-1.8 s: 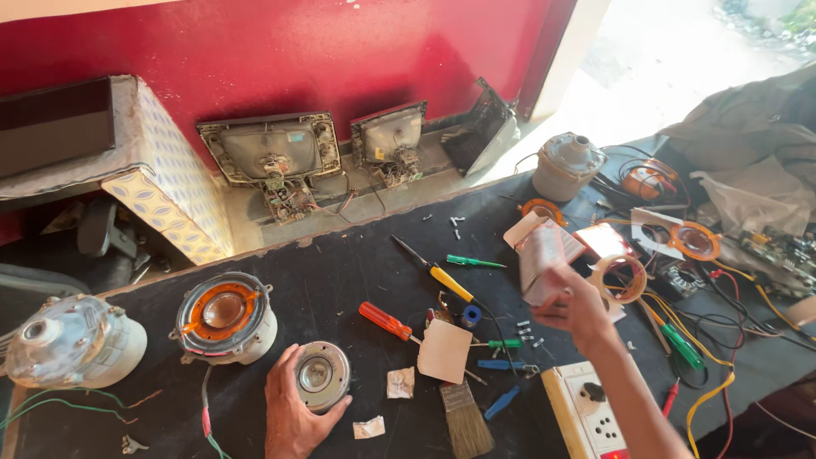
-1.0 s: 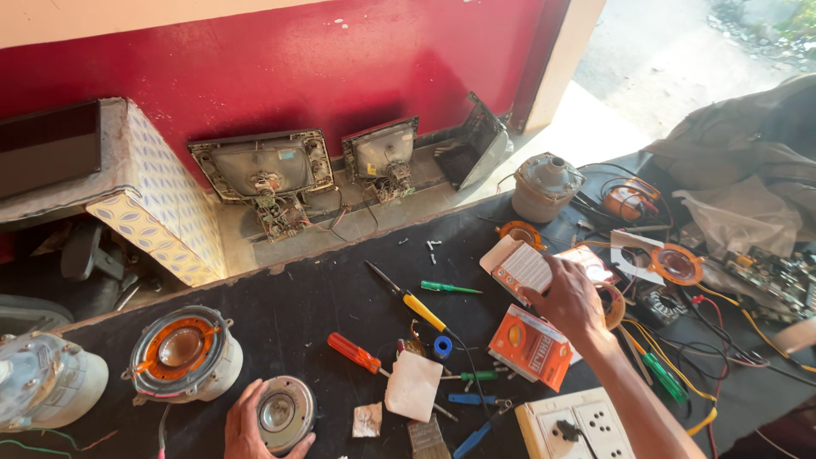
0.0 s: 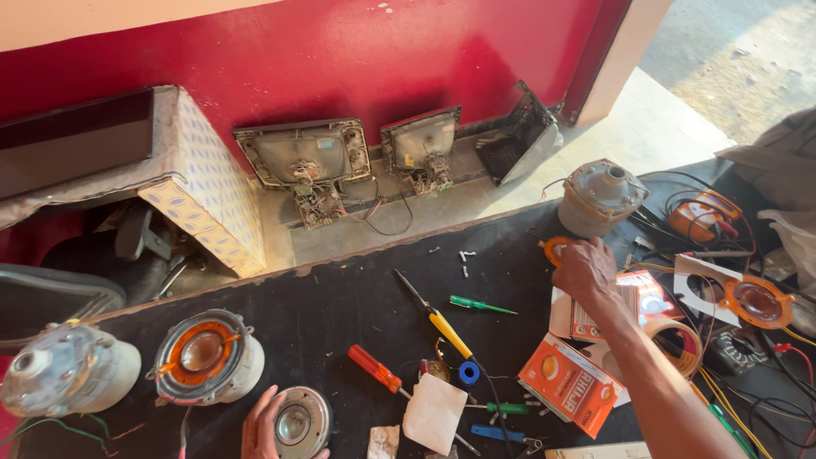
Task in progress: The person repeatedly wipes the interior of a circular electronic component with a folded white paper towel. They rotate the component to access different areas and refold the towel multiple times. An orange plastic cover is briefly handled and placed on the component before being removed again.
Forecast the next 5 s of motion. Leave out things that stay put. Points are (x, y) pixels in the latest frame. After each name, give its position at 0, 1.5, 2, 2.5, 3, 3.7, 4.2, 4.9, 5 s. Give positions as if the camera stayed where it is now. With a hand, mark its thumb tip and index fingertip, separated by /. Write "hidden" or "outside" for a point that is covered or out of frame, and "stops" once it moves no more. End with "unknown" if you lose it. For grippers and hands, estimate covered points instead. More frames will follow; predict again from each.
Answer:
round metal speaker magnet assembly: (298, 423) (264, 433) (264, 433) (264, 433) (273, 432) (244, 431) (222, 447) outside (237, 458)
orange plastic diaphragm cover: (560, 251) outside (304, 435) (283, 415) (316, 397) (384, 379) (431, 366) (267, 430) (274, 428)
left hand: (324, 447)/(279, 395) outside outside outside outside/(217, 413) outside/(136, 401) outside/(142, 411) outside/(190, 433) outside/(196, 431)
right hand: (560, 272)/(564, 258) outside outside/(275, 433) outside/(255, 399) (271, 442)/(311, 378) (371, 342)/(399, 299) (385, 322)/(400, 315) outside/(244, 420) outside/(248, 421)

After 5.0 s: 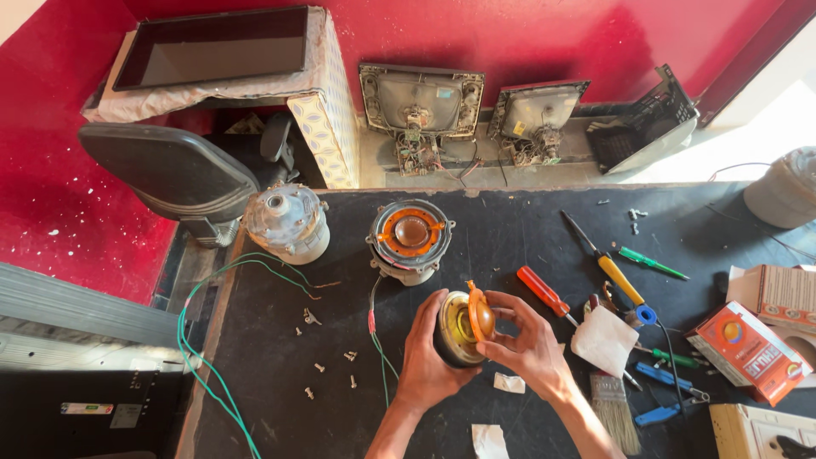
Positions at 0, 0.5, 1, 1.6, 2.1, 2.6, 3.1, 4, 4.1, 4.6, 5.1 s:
round metal speaker magnet assembly: (458, 329) (466, 322) (480, 322) (489, 322) stops
orange plastic diaphragm cover: (481, 315) (481, 313) (490, 315) (499, 317) stops
left hand: (479, 366)/(443, 291) (479, 358)/(450, 283) (483, 356)/(470, 280) (481, 352)/(484, 281) stops
right hand: (477, 344)/(482, 296) (485, 337)/(483, 298) (491, 341)/(491, 300) stops

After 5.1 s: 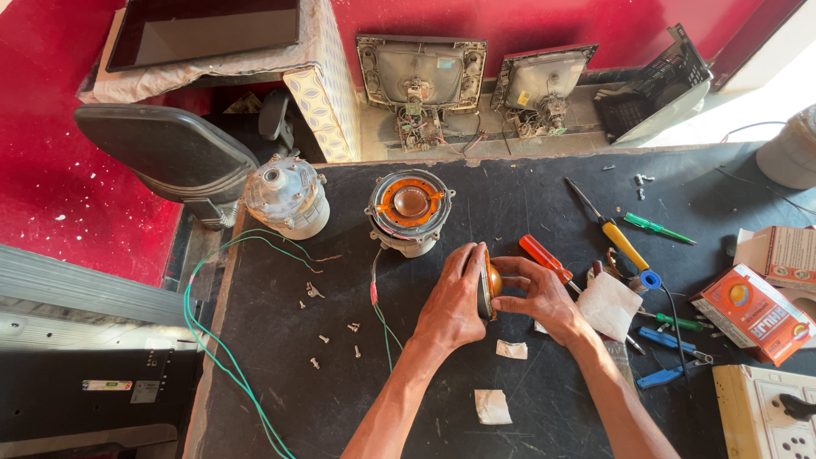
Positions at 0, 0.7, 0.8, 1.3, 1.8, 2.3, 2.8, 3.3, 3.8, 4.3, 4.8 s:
round metal speaker magnet assembly: (485, 284) (483, 284) (482, 284) (483, 284) (483, 284) (479, 284) (462, 288) (459, 295) stops
orange plastic diaphragm cover: (493, 280) (493, 280) (492, 280) (493, 280) (493, 281) (525, 264) (540, 264) stops
folded white paper towel: (492, 405) (492, 405) (492, 405) (492, 405) (492, 405) (492, 405) (492, 405) (492, 405) (488, 407) (483, 366) (478, 314)
left hand: (478, 317)/(479, 244) (478, 316)/(477, 243) (476, 315)/(477, 243) (478, 317)/(476, 242) (478, 317)/(476, 243) (475, 316)/(469, 242) (468, 324)/(439, 250) (472, 334)/(434, 265) (463, 367)/(447, 321) (474, 366)/(476, 356) (479, 322)/(476, 292)
right hand: (492, 305)/(492, 263) (493, 305)/(493, 263) (493, 305)/(491, 263) (491, 305)/(490, 261) (491, 305)/(490, 261) (520, 294)/(526, 250) (523, 307)/(526, 284) (516, 347)/(518, 336) (494, 419)/(488, 389) (487, 371)/(487, 354) (485, 318)/(486, 306)

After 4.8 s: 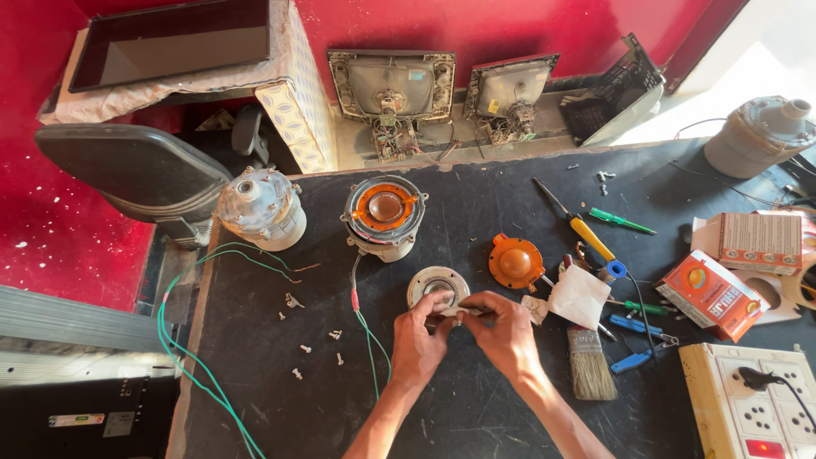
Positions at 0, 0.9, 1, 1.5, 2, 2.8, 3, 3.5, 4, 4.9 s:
folded white paper towel: (454, 310) (447, 276) (446, 277) (432, 286) (430, 284) (414, 273) (414, 273) (436, 285) (424, 291) (418, 294)
left hand: (456, 318)/(451, 289) (463, 324)/(408, 263) stops
right hand: (462, 314)/(463, 302) (452, 278)/(451, 269) (451, 278)/(450, 271) (447, 288)/(442, 279) (445, 287)/(436, 277) (441, 285)/(433, 281) (442, 285)/(437, 280) (451, 283)/(445, 278) (462, 308)/(444, 301) (427, 291)/(426, 282)

